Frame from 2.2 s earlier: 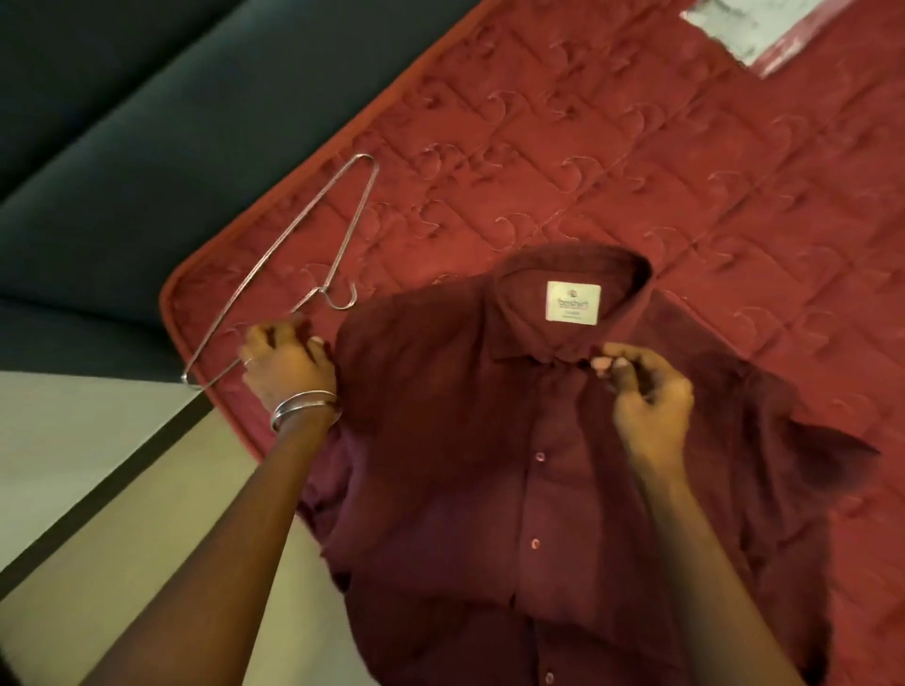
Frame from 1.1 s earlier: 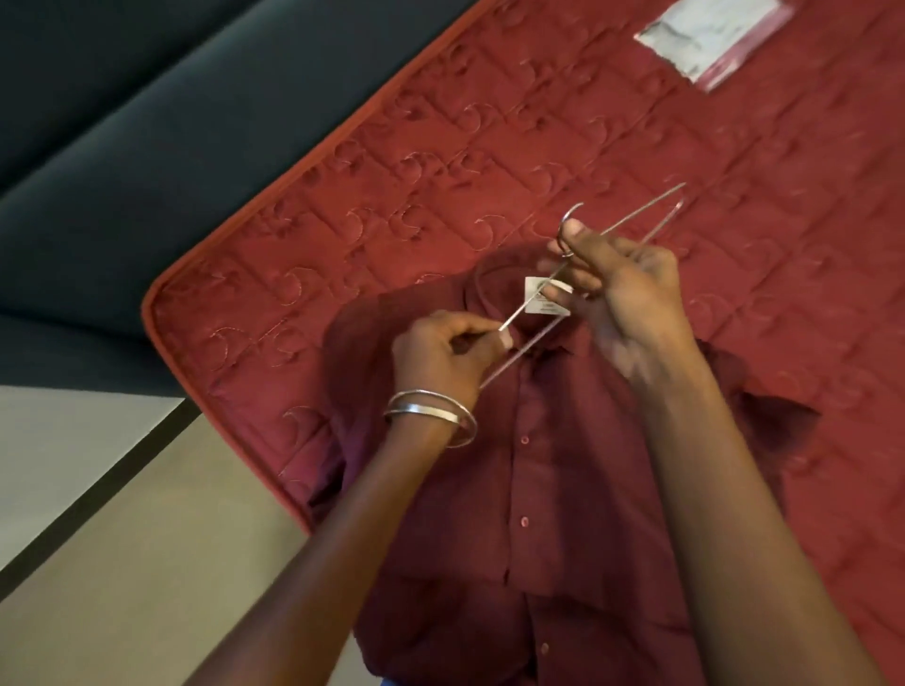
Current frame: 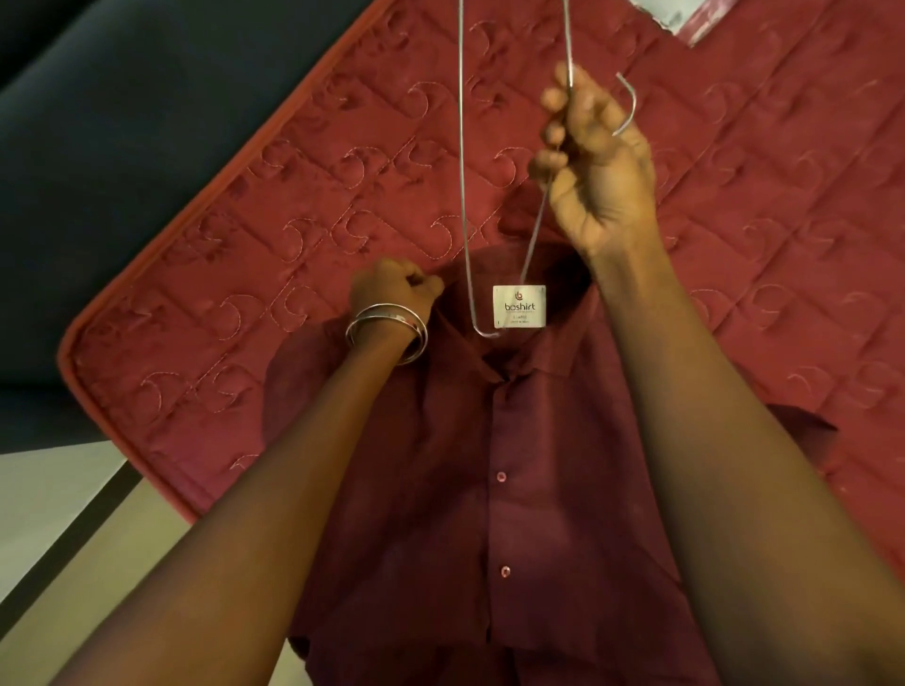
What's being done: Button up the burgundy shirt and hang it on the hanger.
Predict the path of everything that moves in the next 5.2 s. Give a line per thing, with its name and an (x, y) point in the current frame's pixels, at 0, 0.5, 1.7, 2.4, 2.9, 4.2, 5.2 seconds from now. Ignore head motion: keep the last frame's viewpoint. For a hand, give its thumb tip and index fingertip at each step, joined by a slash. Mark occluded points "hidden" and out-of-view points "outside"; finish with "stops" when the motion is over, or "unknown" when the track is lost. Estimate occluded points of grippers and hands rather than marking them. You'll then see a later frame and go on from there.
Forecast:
burgundy button-up shirt: (516, 502) (515, 502) (513, 479) (524, 498) (530, 509) (525, 496) (519, 491)
metal wire hanger: (523, 127) (511, 250) (537, 301) (549, 263) (539, 271) (528, 262) (528, 262)
left hand: (441, 277)/(434, 290) (404, 249)/(397, 261) (400, 190)/(390, 213) (457, 502)/(499, 420) (369, 595)/(416, 543) (502, 370)/(492, 356) (505, 346)/(509, 347)
right hand: (562, 107)/(553, 84) (547, 230)/(533, 222) (546, 319)/(537, 325) (567, 257)/(567, 247) (580, 264)/(562, 238) (517, 378)/(528, 395) (516, 355)/(512, 357)

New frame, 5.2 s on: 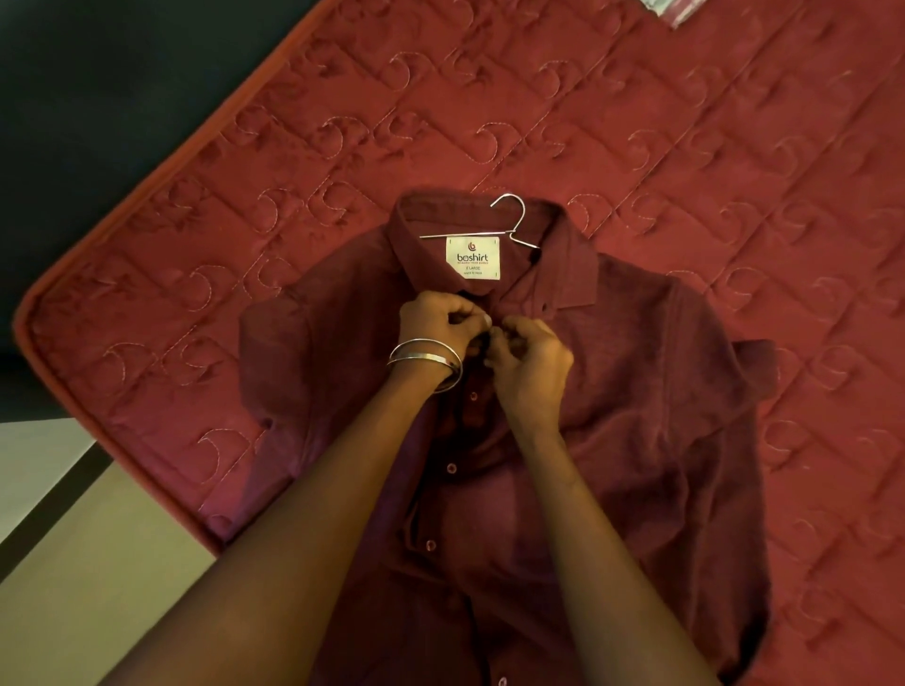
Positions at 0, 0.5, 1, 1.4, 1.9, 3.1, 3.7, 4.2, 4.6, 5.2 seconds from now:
left hand: (483, 322)/(488, 322) (484, 324)/(487, 322) (497, 317)/(492, 312) (492, 318)/(491, 285) (485, 317)/(475, 299) (476, 264)/(462, 266) (480, 265)/(479, 254) (476, 277)/(478, 271) (489, 277)/(472, 273) (493, 272)/(490, 273)
right hand: (494, 330)/(490, 332) (495, 333)/(495, 331) (495, 333)/(491, 326) (499, 338)/(498, 334) (500, 335)/(496, 328) (527, 297)/(541, 309) (483, 280)/(488, 267) (488, 281)/(489, 274) (490, 289)/(494, 286) (498, 296)/(497, 294)

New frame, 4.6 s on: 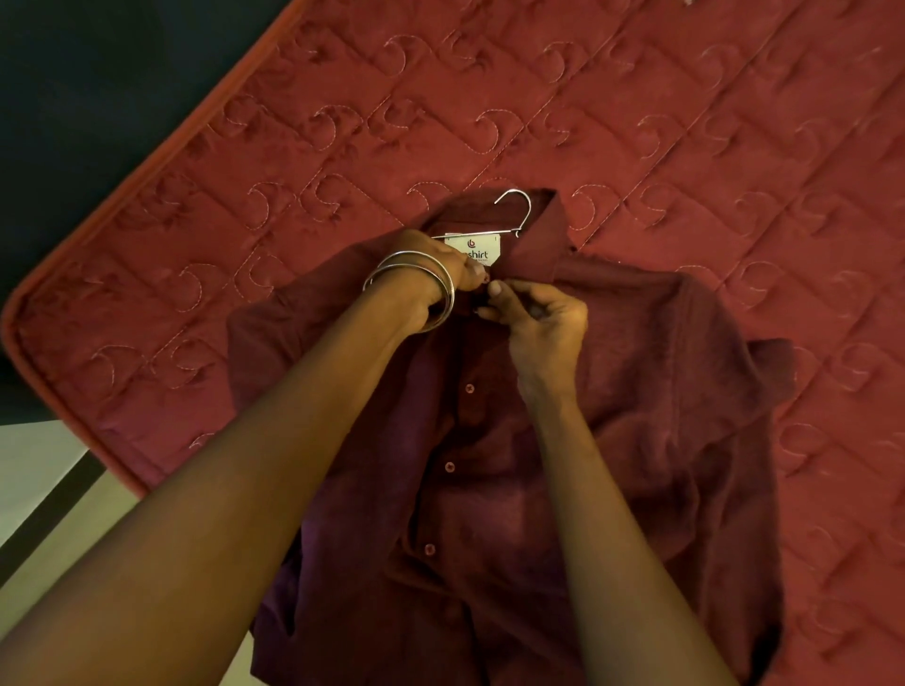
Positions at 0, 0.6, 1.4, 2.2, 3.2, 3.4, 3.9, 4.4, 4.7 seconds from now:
burgundy button-up shirt: (501, 467) (499, 466) (500, 467) (500, 462) (500, 464) (499, 464) (501, 464) (485, 454) (484, 454)
metal wire hanger: (515, 232) (515, 232) (515, 232) (515, 232) (515, 232) (515, 232) (515, 232) (515, 232) (490, 222)
left hand: (489, 274)/(472, 270) (493, 269)/(490, 269) (497, 289)/(488, 278) (469, 282)/(474, 266) (481, 290)/(489, 257) (462, 284)/(472, 247) (464, 279)/(476, 241) (391, 268)/(362, 225) (379, 295)/(350, 228)
right hand: (490, 287)/(494, 283) (499, 294)/(497, 292) (478, 295)/(485, 299) (475, 307)/(481, 309) (504, 296)/(497, 297) (492, 284)/(486, 276) (506, 300)/(496, 294) (566, 158)/(553, 142) (523, 204)/(519, 177)

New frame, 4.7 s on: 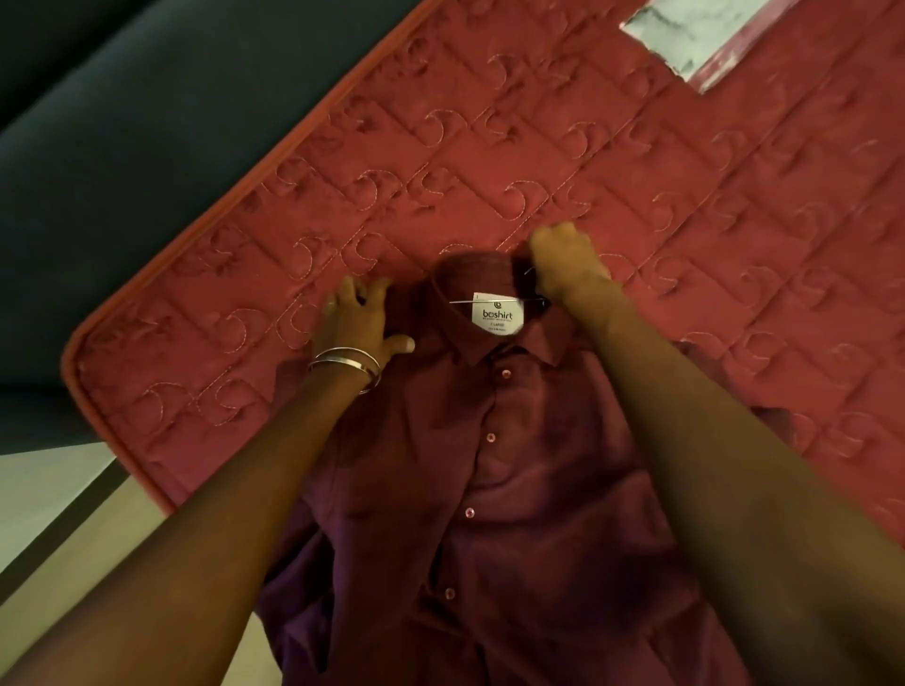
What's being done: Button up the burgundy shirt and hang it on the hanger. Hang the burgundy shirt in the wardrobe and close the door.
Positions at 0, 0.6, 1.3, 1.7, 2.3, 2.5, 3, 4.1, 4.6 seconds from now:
burgundy button-up shirt: (502, 502) (545, 537) hidden hidden hidden hidden hidden hidden hidden
metal wire hanger: (520, 297) (687, 215) hidden hidden hidden hidden hidden hidden hidden
left hand: (410, 346)/(385, 283) (397, 231)/(401, 238) unknown
right hand: (546, 271)/(543, 245) (644, 167)/(632, 160) unknown

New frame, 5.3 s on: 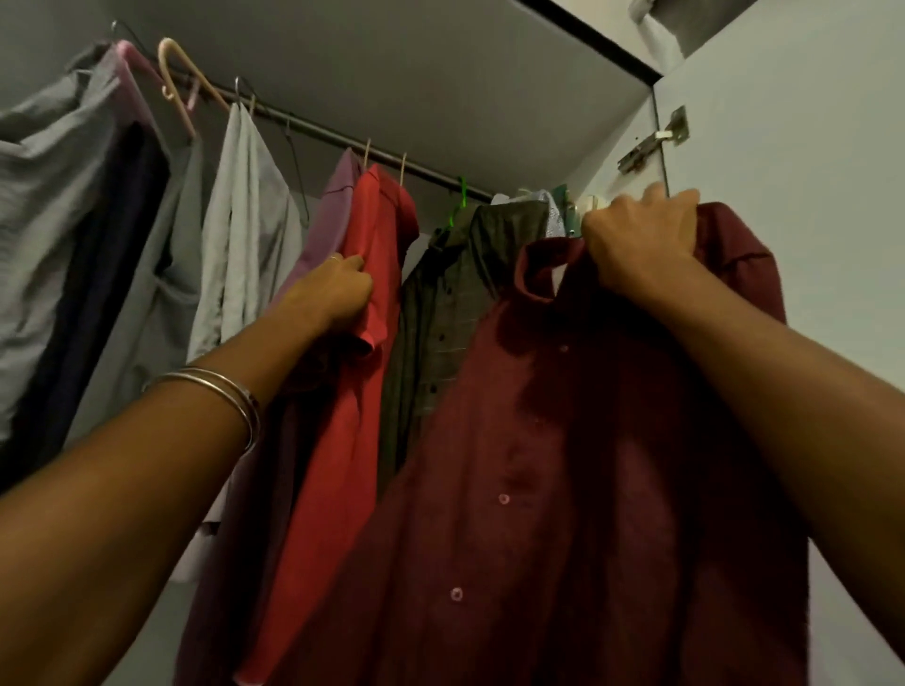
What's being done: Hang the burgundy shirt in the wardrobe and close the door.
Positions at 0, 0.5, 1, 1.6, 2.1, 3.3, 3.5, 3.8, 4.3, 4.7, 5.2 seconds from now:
burgundy button-up shirt: (594, 474) (477, 432) (463, 404) (468, 348) (473, 334) (481, 357) (483, 379) (468, 399) (495, 472) stops
metal wire hanger: (580, 223) (444, 182) (441, 194) (434, 174) (437, 170) hidden hidden hidden hidden hidden hidden
purple T-shirt: (290, 396) (227, 393) (234, 373) (274, 322) (274, 320) (274, 356) (283, 381) (288, 388) (68, 368) stops
bright red T-shirt: (346, 410) (264, 394) (280, 370) (338, 317) (336, 313) (355, 344) (362, 365) (373, 378) (396, 453) stops
left hand: (354, 291)/(355, 282) (346, 290)/(364, 275) (375, 199)/(371, 178) (373, 171)/(373, 160) (378, 166)/(381, 160) (396, 207)/(405, 179) (383, 243)/(397, 211) (376, 291)/(385, 256) (187, 511)/(226, 477) unknown
right hand: (604, 239)/(600, 233) (469, 198)/(465, 185) (461, 209)/(463, 210) (451, 182)/(456, 176) (451, 188)/(450, 173) (464, 158)/(460, 137) (470, 204)/(476, 199) (500, 283)/(501, 275) (537, 495)/(516, 500) unknown

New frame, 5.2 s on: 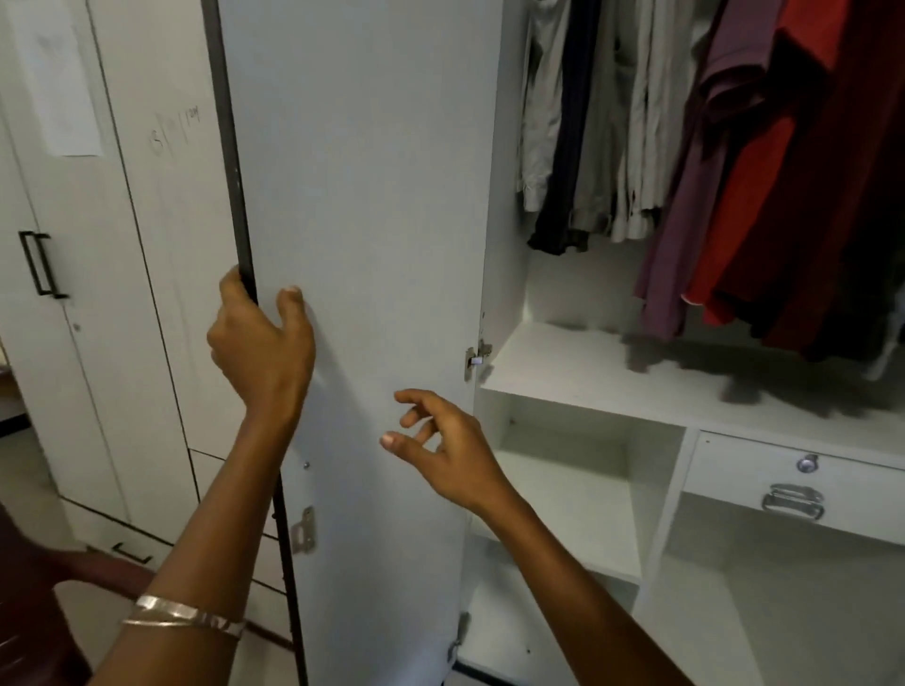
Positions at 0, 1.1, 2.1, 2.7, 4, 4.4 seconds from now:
left wardrobe door: (368, 311) (580, 324) (615, 297) (665, 324) stops
left hand: (290, 283)/(246, 264) (743, 330)/(732, 245) (740, 319)/(730, 259) outside outside (803, 283)/(838, 218)
right hand: (383, 435)/(394, 396) (705, 374)/(709, 367) (717, 349)/(714, 360) outside outside (776, 355)/(802, 318)

